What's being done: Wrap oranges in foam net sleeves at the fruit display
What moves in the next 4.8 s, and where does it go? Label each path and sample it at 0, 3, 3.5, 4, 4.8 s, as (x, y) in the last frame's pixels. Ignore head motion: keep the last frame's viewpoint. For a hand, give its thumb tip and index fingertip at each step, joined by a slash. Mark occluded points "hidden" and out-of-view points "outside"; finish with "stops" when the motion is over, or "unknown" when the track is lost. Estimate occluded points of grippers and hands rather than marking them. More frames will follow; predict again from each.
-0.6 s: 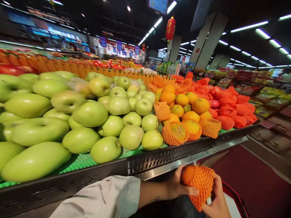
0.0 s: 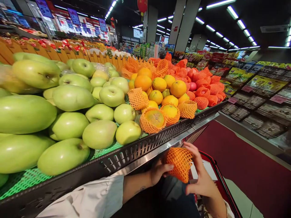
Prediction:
orange wrapped in foam net: (179, 163) hidden (144, 78) (147, 75) hidden
orange foam net sleeve: hidden hidden hidden (134, 56) (142, 70)

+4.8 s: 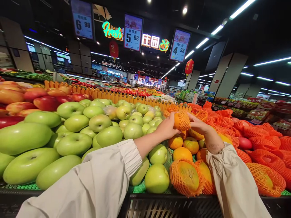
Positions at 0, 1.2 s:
left hand: (182, 134)/(177, 115) (186, 127)/(176, 107)
right hand: (185, 126)/(177, 114) (186, 113)/(183, 112)

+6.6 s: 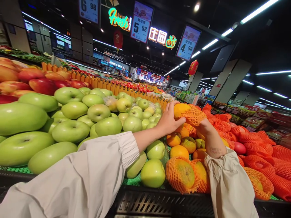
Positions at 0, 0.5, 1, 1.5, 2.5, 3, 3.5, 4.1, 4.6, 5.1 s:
orange foam net sleeve: (195, 116) (188, 108) (188, 111) (188, 113) (182, 112) (188, 110) (185, 114) (188, 113) (204, 114) (192, 130)
orange: (182, 111) (172, 109) (177, 110) (182, 113) (188, 113) (192, 110) (187, 114) (189, 113) (207, 114) (193, 130)
left hand: (183, 119)/(180, 104) (177, 110)/(168, 104) (182, 117)/(175, 105) (184, 122)/(183, 106) (172, 107)/(171, 109) (180, 113)/(177, 113) (182, 125)/(177, 102) (186, 125)/(180, 106) (183, 116)/(176, 106) (181, 117)/(177, 108)
right hand: (189, 117)/(185, 113) (190, 112)/(195, 117) (193, 110)/(197, 106) (190, 117)/(189, 107) (187, 119)/(190, 107) (194, 114)/(197, 106) (189, 115)/(192, 107) (189, 115)/(186, 105) (197, 110)/(209, 109) (187, 130)/(193, 122)

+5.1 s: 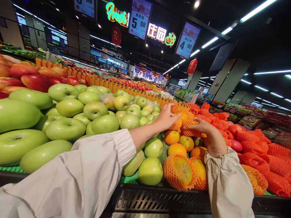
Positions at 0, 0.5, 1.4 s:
orange foam net sleeve with red sticker: (182, 112) (181, 111) (184, 120)
left hand: (180, 115)/(175, 106) (179, 114)/(176, 107) (180, 116)/(180, 112)
right hand: (185, 128)/(192, 121) (194, 112)/(195, 119) (189, 113)/(190, 106)

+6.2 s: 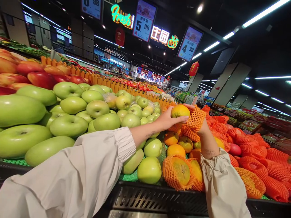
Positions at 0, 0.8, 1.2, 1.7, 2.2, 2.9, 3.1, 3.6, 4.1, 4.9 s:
orange foam net sleeve with red sticker: (196, 119) (192, 121) (188, 117) (188, 114) (188, 114) (187, 115) (187, 117) (184, 117) (188, 115) (185, 113)
yellow-green orange: (181, 113) (181, 115) (175, 109) (176, 110) (176, 114) (176, 114) (176, 115) (178, 114) (185, 115) (185, 113)
left hand: (188, 117)/(179, 111) (187, 124)/(179, 111) (184, 113)/(173, 107) (182, 108)/(172, 107) (183, 112)/(177, 111) (184, 110)/(177, 111) (186, 111)/(177, 113) (187, 113)/(176, 109) (185, 117)/(178, 113) (182, 109)/(172, 116)
right hand: (181, 121)/(184, 108) (174, 130)/(178, 104) (177, 123)/(179, 115) (181, 124)/(185, 105) (178, 122)/(182, 104) (181, 124)/(182, 109) (183, 130)/(182, 112) (178, 129)/(183, 107) unknown

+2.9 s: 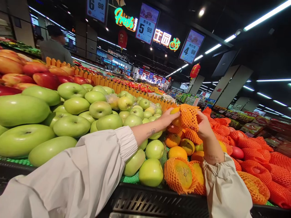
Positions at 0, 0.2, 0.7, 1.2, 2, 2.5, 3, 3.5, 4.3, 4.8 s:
yellow-green orange: (178, 116) (178, 117) (180, 116) (187, 117) (187, 115) (188, 116) (188, 114) (190, 114) (191, 114) (187, 116)
left hand: (186, 112)/(179, 113) (188, 113)/(179, 114) (189, 115)/(178, 111) (188, 119)/(180, 115) (184, 111)/(174, 117) (183, 112)/(178, 108) (186, 124)/(178, 113) (185, 121)/(181, 121) (185, 119)/(180, 117) (189, 129)/(183, 105)
right hand: (184, 126)/(185, 112) (186, 132)/(184, 114) (180, 131)/(185, 109) unknown

